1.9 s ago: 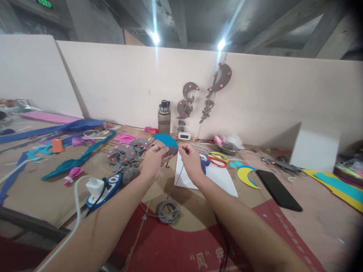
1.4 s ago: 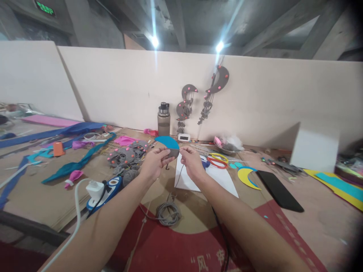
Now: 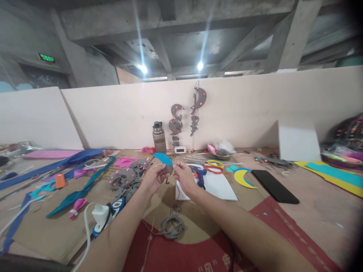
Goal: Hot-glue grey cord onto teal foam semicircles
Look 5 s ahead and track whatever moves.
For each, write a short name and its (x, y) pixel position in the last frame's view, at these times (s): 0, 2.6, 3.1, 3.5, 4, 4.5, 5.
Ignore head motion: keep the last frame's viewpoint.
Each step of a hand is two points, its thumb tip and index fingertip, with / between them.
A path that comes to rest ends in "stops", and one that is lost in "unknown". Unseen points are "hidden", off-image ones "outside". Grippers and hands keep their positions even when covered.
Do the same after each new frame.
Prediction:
teal and grey foam cutout: (164, 160) (169, 166) (169, 165) (168, 165) (168, 165) (171, 166) (171, 168)
left hand: (166, 166)/(166, 165) (170, 171)/(171, 172) (169, 171)/(170, 171) (169, 170)/(170, 171) (169, 170)/(170, 171) (174, 173)/(170, 172) (177, 175)/(173, 171)

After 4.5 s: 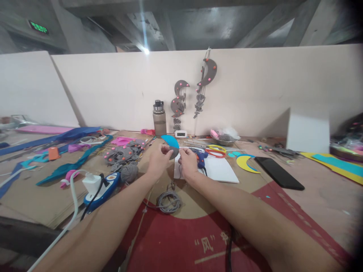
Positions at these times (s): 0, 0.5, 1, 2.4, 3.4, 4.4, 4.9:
teal and grey foam cutout: (171, 144) (171, 145) (176, 144) (172, 140) (158, 136) (165, 137) (165, 142)
coiled grey cord: (169, 201) (169, 200) (169, 201) (169, 201) (180, 167) (170, 211) (170, 211)
blue hot glue gun: (201, 157) (201, 157) (201, 157) (201, 157) (201, 157) (199, 133) (181, 144)
left hand: (174, 151)/(169, 150) (177, 153)/(173, 150) (174, 152)/(172, 151) (166, 145)/(166, 146) (153, 142)/(152, 143) (158, 141)/(159, 142) (163, 144)/(163, 146)

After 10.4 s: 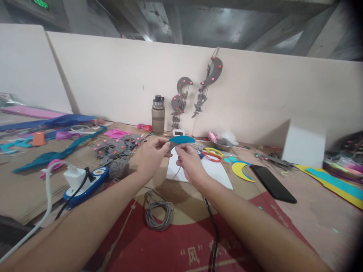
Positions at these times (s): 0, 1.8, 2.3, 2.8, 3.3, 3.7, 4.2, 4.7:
teal and grey foam cutout: (180, 141) (181, 143) (182, 142) (180, 143) (175, 145) (172, 142) (174, 142) (171, 141)
left hand: (170, 143)/(170, 144) (170, 144)/(170, 147) (170, 145)/(169, 145) (170, 144)/(169, 146) (177, 152)/(177, 151) (176, 150)/(177, 152) (176, 149)/(175, 153) (172, 146)/(172, 149)

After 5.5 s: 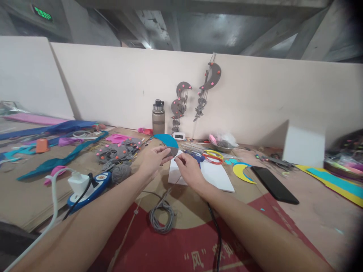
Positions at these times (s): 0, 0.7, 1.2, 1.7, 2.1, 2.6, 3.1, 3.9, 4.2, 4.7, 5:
teal and grey foam cutout: (168, 142) (164, 143) (162, 143) (160, 143) (159, 142) (160, 143) (160, 142) (159, 141) stops
blue hot glue gun: (196, 157) (197, 131) (197, 114) (177, 148) (174, 153) stops
left hand: (172, 149)/(171, 151) (168, 149)/(167, 150) (166, 149)/(164, 150) (165, 149)/(162, 150) (165, 149)/(162, 151) (165, 149)/(163, 151) (164, 150)/(163, 151) (161, 149)/(161, 148) stops

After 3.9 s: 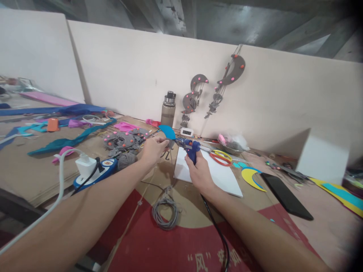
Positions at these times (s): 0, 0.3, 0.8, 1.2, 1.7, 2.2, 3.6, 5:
teal and grey foam cutout: (168, 134) (167, 133) (167, 133) (166, 133) (169, 134) (166, 134) (181, 136) (183, 139)
blue hot glue gun: (191, 148) (192, 148) (194, 148) (193, 148) (191, 149) (200, 145) hidden hidden
left hand: (170, 142)/(169, 142) (170, 141)/(169, 141) (170, 139)/(168, 140) (170, 139)/(169, 141) (171, 142)/(171, 143) (170, 140)/(168, 141) (183, 144)/(182, 146) (183, 146)/(184, 145)
right hand: (188, 156)/(188, 149) (188, 156)/(189, 148) (189, 155)/(190, 147) (189, 156)/(189, 148) (187, 157)/(187, 150) (193, 151)/(195, 149) (191, 147)/(191, 151) (194, 146)/(194, 150)

